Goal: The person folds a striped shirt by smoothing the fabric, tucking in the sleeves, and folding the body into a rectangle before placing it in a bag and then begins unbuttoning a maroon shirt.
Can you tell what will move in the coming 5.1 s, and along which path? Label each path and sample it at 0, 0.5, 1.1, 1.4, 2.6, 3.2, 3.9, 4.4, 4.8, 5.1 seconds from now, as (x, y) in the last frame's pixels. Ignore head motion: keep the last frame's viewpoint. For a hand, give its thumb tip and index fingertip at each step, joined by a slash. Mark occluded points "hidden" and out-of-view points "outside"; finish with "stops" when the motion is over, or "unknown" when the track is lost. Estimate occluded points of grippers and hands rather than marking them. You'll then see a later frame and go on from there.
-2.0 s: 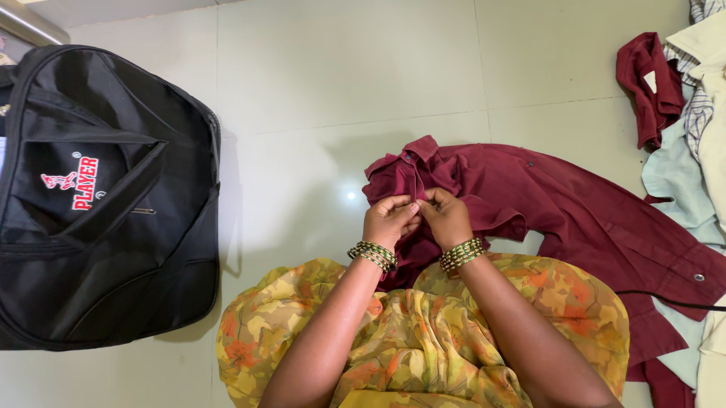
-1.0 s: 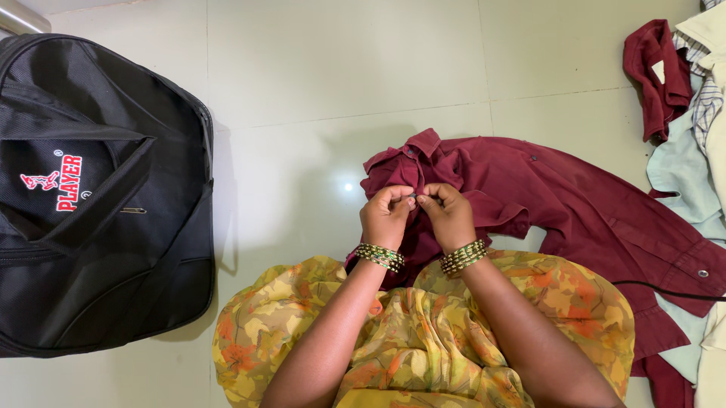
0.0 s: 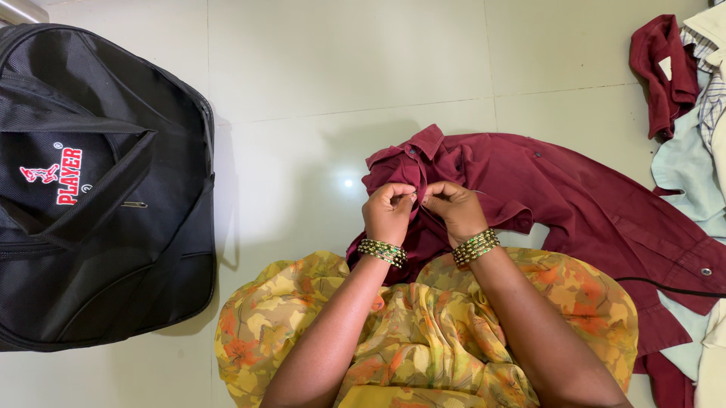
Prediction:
maroon button-up shirt: (508, 187) (508, 187) (510, 186) (509, 186) (509, 187) (510, 187) (510, 187) (505, 182) (457, 187) (489, 176)
left hand: (412, 194)/(410, 190) (412, 194)/(411, 192) (413, 192)/(412, 190) (416, 194)/(414, 191) (418, 193)/(414, 193) (412, 192)/(407, 192) (409, 189)/(409, 187) (352, 163)/(337, 165) (282, 153)/(257, 164) (281, 153)/(263, 164)
right hand: (424, 200)/(425, 195) (423, 196)/(422, 190) (428, 193)/(432, 189) (425, 193)/(429, 189) (422, 198)/(425, 197) (421, 199)/(422, 198) (428, 192)/(425, 197) (412, 225)/(444, 164) (465, 183)/(465, 177) (544, 135)/(537, 103)

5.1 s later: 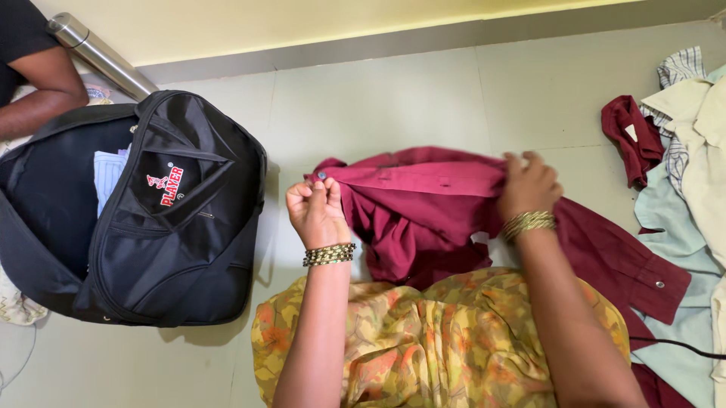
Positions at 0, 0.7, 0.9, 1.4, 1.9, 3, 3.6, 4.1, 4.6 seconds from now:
left hand: (319, 185)/(306, 192) (317, 222)/(308, 221) (331, 229)/(324, 226) (357, 242)/(352, 245) (401, 240)/(395, 246) (422, 238)/(415, 239) (414, 233)/(415, 233) (422, 237)/(422, 232) (421, 238)/(419, 232)
right hand: (513, 180)/(505, 157) (462, 260)/(461, 248) (485, 261)/(489, 247) (374, 215)/(370, 200) (409, 235)/(414, 229) (432, 225)/(437, 222) (424, 234)/(425, 232) (432, 227)/(434, 222) (428, 232)/(428, 232)

